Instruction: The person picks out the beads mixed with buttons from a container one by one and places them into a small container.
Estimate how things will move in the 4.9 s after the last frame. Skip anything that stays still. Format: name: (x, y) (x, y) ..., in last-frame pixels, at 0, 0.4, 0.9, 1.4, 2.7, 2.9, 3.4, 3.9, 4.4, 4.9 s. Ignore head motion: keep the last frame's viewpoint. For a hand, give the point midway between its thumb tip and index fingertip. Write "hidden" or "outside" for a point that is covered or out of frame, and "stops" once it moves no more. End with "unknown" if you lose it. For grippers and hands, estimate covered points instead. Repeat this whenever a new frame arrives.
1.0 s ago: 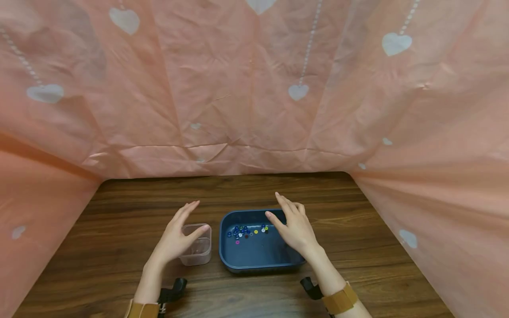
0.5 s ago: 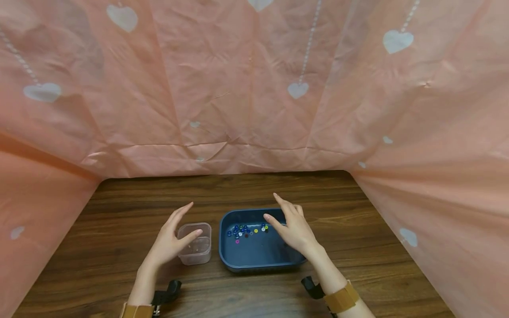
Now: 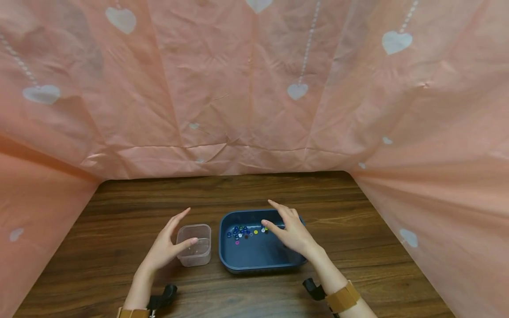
left hand: (198, 224) (197, 228) (194, 236) (193, 240) stops
right hand: (270, 211) (269, 213) (270, 218) (268, 220) (266, 228) (266, 228) (267, 230) stops

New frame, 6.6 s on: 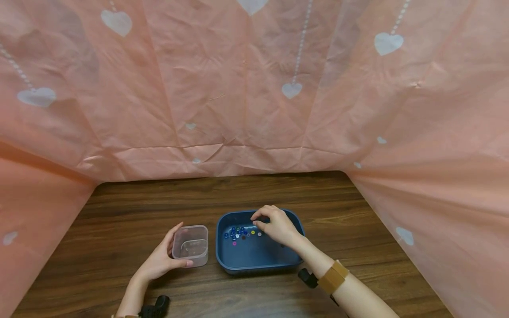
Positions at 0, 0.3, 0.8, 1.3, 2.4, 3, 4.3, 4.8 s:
blue bead: (253, 221) (251, 220) (247, 222) (240, 221) (226, 223) (223, 223) (207, 228) (202, 229)
right hand: (257, 223) (255, 221) (252, 223) (245, 222) (230, 224) (227, 223) (211, 229) (206, 230)

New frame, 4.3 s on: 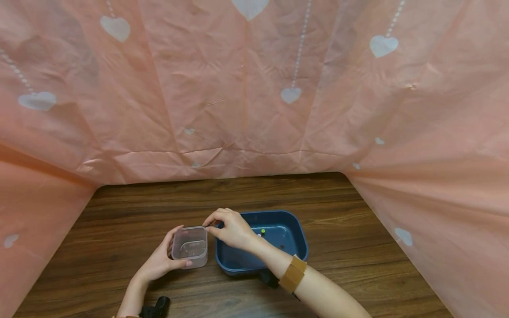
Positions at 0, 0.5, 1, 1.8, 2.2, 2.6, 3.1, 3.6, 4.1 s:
blue bead: (204, 227) (200, 228) (196, 231) (191, 232) (193, 263) stops
right hand: (209, 228) (205, 229) (201, 231) (196, 232) (196, 231) (197, 229) (200, 229) (206, 225) (208, 223)

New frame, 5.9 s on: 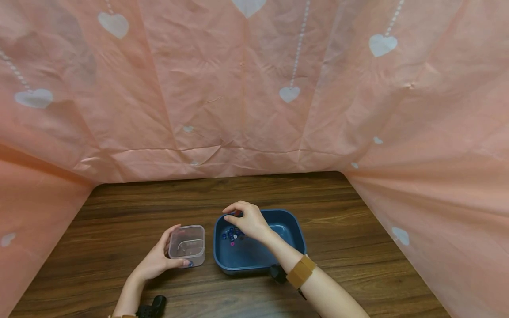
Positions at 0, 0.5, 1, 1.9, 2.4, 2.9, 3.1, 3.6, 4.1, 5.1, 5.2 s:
right hand: (228, 215) (232, 215) (235, 217) (235, 221) (234, 226) (233, 232) (233, 235) (232, 239) stops

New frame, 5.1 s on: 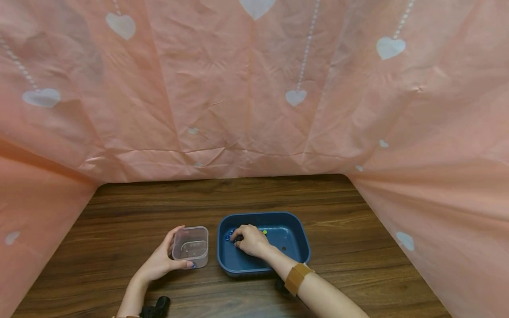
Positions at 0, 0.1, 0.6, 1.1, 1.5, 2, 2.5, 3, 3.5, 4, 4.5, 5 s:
blue bead: (234, 242) (234, 242) (233, 241) (232, 237) (234, 233) (235, 230) (234, 229) (232, 228) (230, 227) (229, 226) (226, 224) (221, 222)
right hand: (238, 243) (238, 244) (238, 241) (238, 237) (238, 234) (239, 232) (239, 230) (237, 229) (235, 228) (234, 227) (231, 224) (226, 223)

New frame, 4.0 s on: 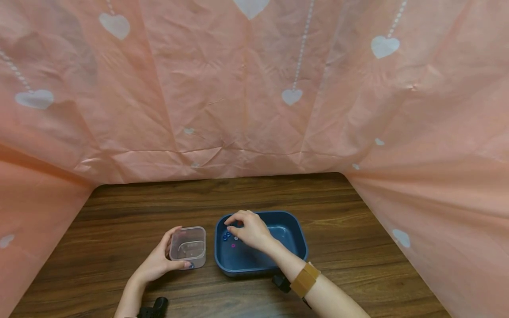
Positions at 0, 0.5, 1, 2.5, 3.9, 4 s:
blue bead: (226, 226) (223, 223) (218, 222) (203, 220) (188, 224) (187, 224)
right hand: (231, 226) (228, 224) (223, 223) (208, 220) (192, 224) (192, 225)

